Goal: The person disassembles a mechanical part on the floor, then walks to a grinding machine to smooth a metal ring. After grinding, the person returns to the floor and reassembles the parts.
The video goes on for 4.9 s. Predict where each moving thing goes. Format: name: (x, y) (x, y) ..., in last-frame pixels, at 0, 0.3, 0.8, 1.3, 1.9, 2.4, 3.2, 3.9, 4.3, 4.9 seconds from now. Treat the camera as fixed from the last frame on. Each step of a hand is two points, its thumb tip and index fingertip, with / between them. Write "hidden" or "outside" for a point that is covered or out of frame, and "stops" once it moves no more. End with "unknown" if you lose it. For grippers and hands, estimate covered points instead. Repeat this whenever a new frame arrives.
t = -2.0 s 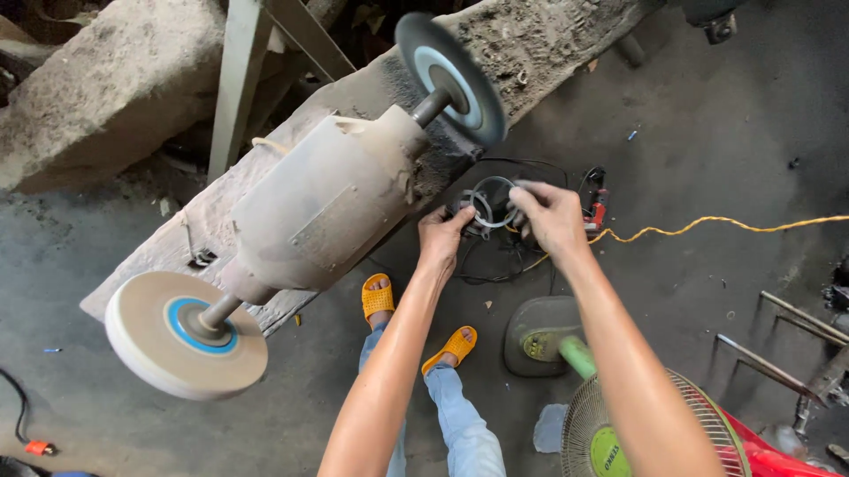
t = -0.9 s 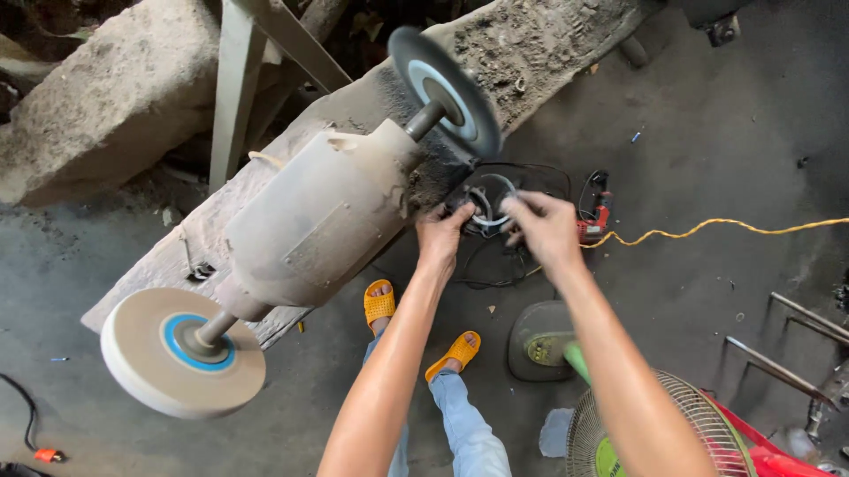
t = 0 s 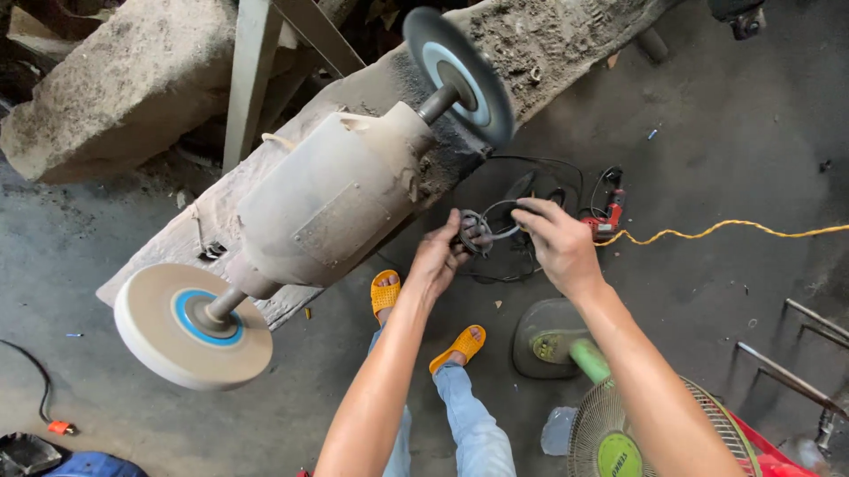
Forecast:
thin grey metal ring: (501, 220) (497, 210) (521, 143) (501, 197) (495, 157) (525, 166) (509, 186) (493, 202) (530, 159) (507, 207)
bunch of metal rings: (474, 232) (473, 218) (501, 164) (480, 203) (484, 172) (501, 176) (491, 195) (469, 211) (509, 175) (460, 219)
left hand: (459, 211)/(468, 221) (480, 213)/(475, 212) (499, 162)/(494, 161) (482, 202)/(476, 198) (479, 176)/(471, 176) (501, 176)/(494, 173) (487, 197)/(482, 195) (474, 208)/(467, 204) (505, 173)/(499, 171) (455, 222)/(453, 220)
right hand: (531, 217)/(512, 212) (537, 218)/(542, 197) (540, 144)/(537, 144) (526, 182)/(522, 178) (511, 154)/(508, 150) (536, 182)/(537, 175) (530, 190)/(530, 185) (512, 191)/(509, 183) (546, 167)/(547, 163) (524, 203)/(532, 185)

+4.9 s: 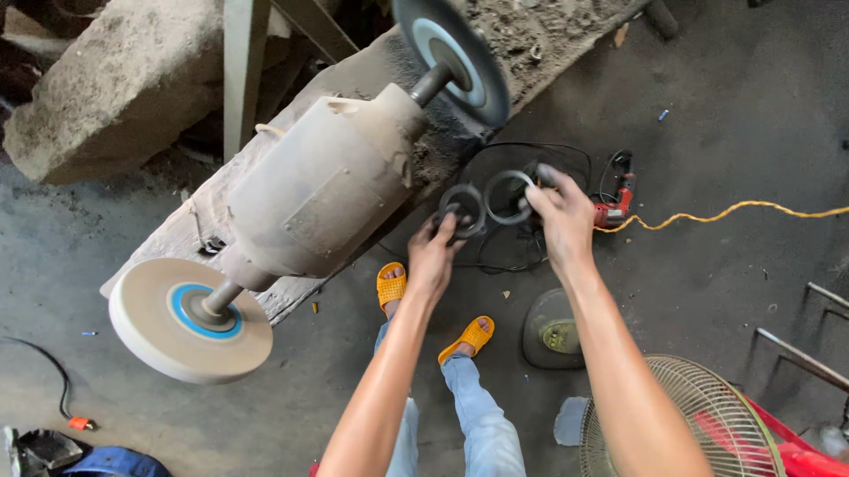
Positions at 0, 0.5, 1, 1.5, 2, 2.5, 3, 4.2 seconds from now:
bunch of metal rings: (462, 211) (480, 269) (455, 276) (485, 233) (514, 184) (488, 219) (527, 182) (529, 184)
grey metal ring with lugs: hidden (486, 264) (520, 265) (510, 206) (521, 138) (515, 188) (534, 135) (536, 131)
left hand: (457, 214)/(455, 212) (480, 267)/(475, 266) (469, 267)/(457, 240) (492, 206)/(489, 200) (512, 154)/(510, 150) (497, 196)/(489, 187) (526, 151)/(522, 146) (529, 151)/(530, 148)
right hand: (527, 192)/(535, 174) (521, 264)/(518, 261) (535, 271)/(538, 267) (530, 214)/(533, 210) (535, 156)/(539, 145) (535, 189)/(534, 181) (542, 133)/(543, 130) (547, 151)/(544, 136)

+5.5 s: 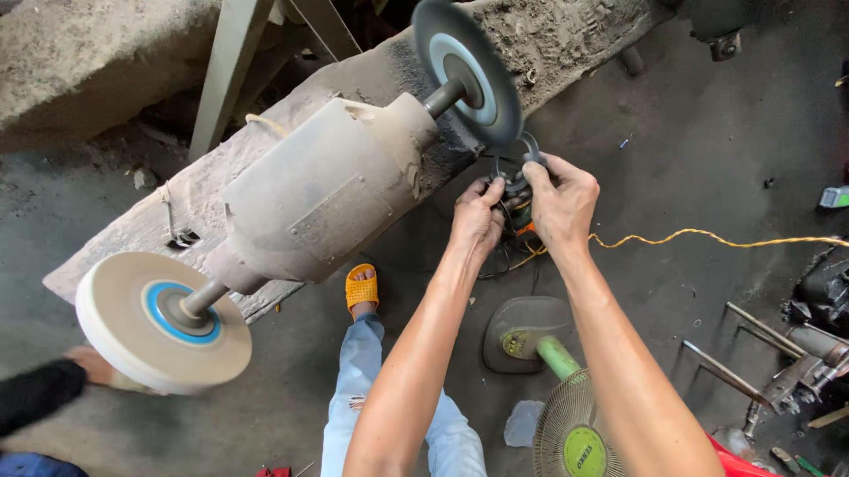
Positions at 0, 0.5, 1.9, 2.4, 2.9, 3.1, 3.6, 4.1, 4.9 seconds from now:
bunch of metal rings: (505, 203) (472, 236) (496, 218) (501, 206) (496, 218) (515, 201) (466, 247) (488, 227) (470, 239)
grey metal ring with lugs: (516, 159) (499, 212) (524, 182) (505, 163) (520, 184) (525, 151) (495, 206) (522, 193) (504, 215)
left hand: (501, 177)/(501, 173) (478, 216)/(471, 207) (504, 188)/(499, 181) (492, 177)/(491, 177) (498, 193)/(497, 188) (512, 170)/(512, 168) (461, 208)/(473, 220) (496, 197)/(498, 195) (483, 218)/(478, 207)
right hand: (531, 170)/(532, 155) (516, 215)/(516, 203) (538, 206)/(543, 191) (522, 166)/(521, 154) (528, 208)/(536, 193) (539, 170)/(542, 155) (520, 213)/(509, 208) (538, 213)/(539, 204) (527, 210)/(523, 198)

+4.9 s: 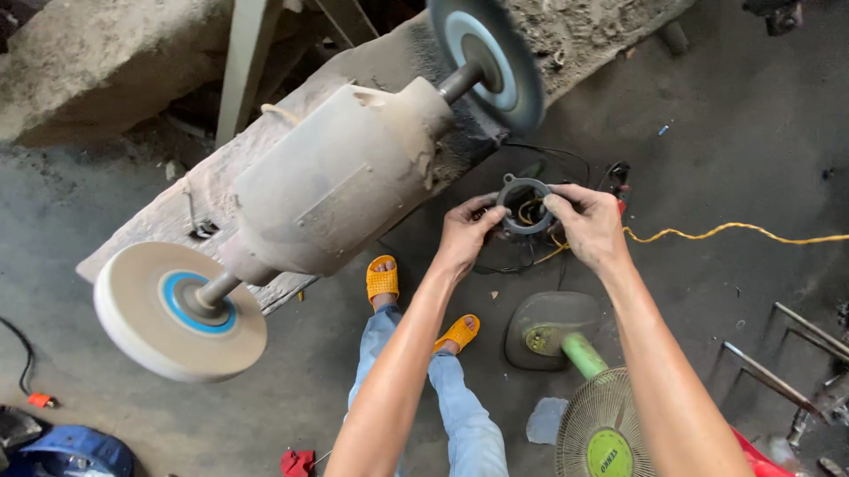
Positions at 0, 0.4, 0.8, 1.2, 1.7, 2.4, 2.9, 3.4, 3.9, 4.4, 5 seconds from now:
bunch of metal rings: (490, 231) (533, 189) (513, 212) (504, 222) (512, 208) (528, 192) (490, 224) (509, 203) (515, 304) (538, 356) (559, 370)
grey metal ring with lugs: (525, 205) (553, 136) (519, 168) (536, 180) (517, 162) (551, 141) (519, 192) (522, 158) (520, 301) (541, 355) hidden
left hand: (503, 208)/(498, 197) (536, 157)/(534, 153) (512, 187)/(508, 183) (516, 192)/(517, 188) (509, 183)/(508, 178) (531, 158)/(527, 156) (500, 195)/(495, 190) (507, 173)/(509, 174) (510, 290)/(512, 283) (535, 345)/(530, 333) (558, 368)/(560, 339)
right hand: (550, 200)/(546, 187) (562, 166)/(561, 152) (538, 183)/(533, 170) (554, 200)/(558, 185) (531, 177)/(528, 165) (558, 164)/(561, 151) (538, 203)/(538, 192) (543, 170)/(543, 162) (529, 308)/(526, 301) (556, 361)/(547, 365) (563, 372)/(558, 373)

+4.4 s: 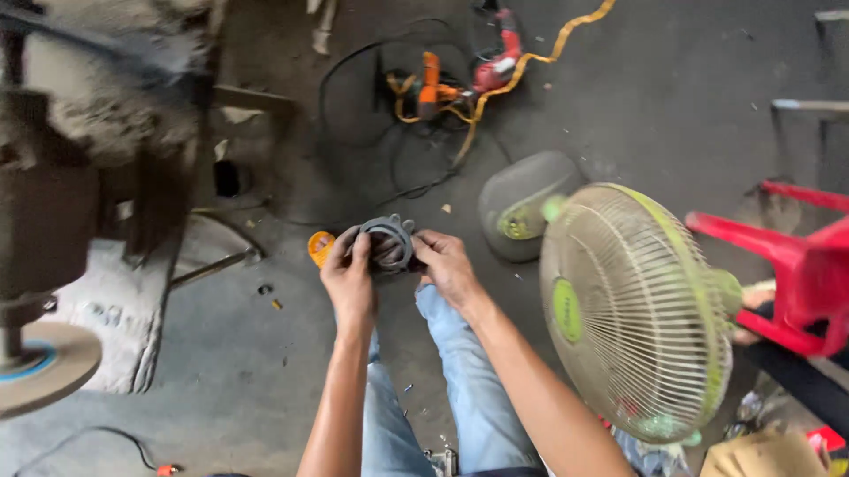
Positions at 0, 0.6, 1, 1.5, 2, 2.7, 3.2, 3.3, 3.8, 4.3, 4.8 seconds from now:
bunch of metal rings: (385, 245) (411, 247) (299, 243) (279, 156) (292, 105) (274, 94) (287, 95) (286, 99) (275, 134) (298, 102) (280, 129)
grey metal ring with lugs: hidden (440, 243) (384, 220) (257, 106) (226, 60) (218, 32) (232, 37) (231, 39) (246, 77) (238, 50) (255, 68)
left hand: (368, 237)/(364, 228) (409, 245)/(391, 216) (300, 226)/(298, 213) (259, 124)/(264, 116) (265, 84)/(268, 82) (247, 60)/(249, 57) (258, 68)/(259, 66) (256, 71)/(257, 69) (249, 95)/(258, 93) (267, 79)/(273, 78) (258, 88)/(267, 85)
right hand: (411, 239)/(404, 248) (454, 245)/(458, 248) (403, 227)/(401, 232) (260, 118)/(263, 111) (205, 64)/(198, 57) (198, 42)/(202, 47) (213, 37)/(208, 31) (215, 38)/(211, 33) (239, 64)/(249, 59) (223, 47)/(212, 40) (248, 63)/(261, 48)

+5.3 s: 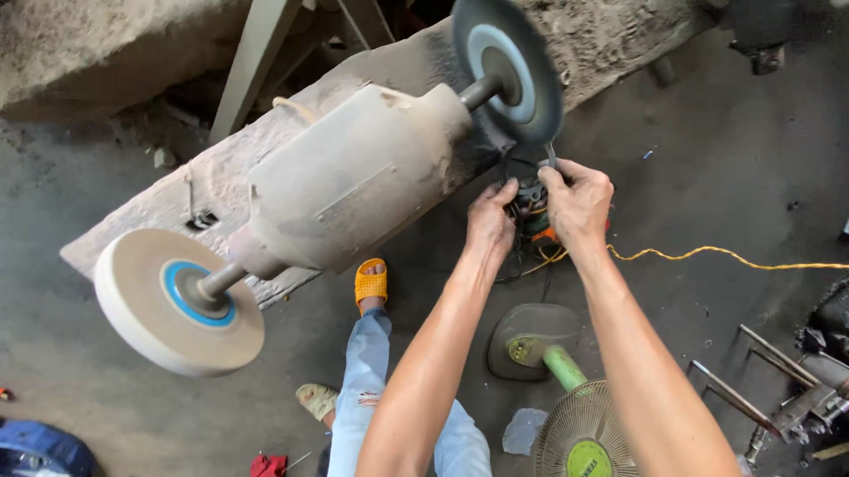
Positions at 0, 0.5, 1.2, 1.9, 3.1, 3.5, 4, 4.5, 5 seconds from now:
bunch of metal rings: (516, 211) (501, 225) (485, 236) (519, 198) (475, 238) (507, 199) (413, 282) (420, 349) (343, 356)
grey metal ring with lugs: (528, 159) (536, 191) (529, 190) (552, 153) (519, 211) (532, 153) (308, 266) hidden hidden
left hand: (514, 179)/(511, 179) (517, 198)/(514, 193) (489, 203)/(499, 210) (525, 164)/(528, 163) (495, 208)/(492, 197) (507, 173)/(505, 172) (427, 286)/(419, 282) (428, 370)/(435, 341) (341, 369)/(342, 354)
right hand: (544, 175)/(544, 163) (571, 201)/(570, 192) (549, 209)/(544, 205) (568, 170)/(564, 164) (545, 206)/(540, 191) (550, 177)/(552, 168) (310, 275)/(309, 263) (469, 343)/(462, 321) (375, 275)/(395, 246)

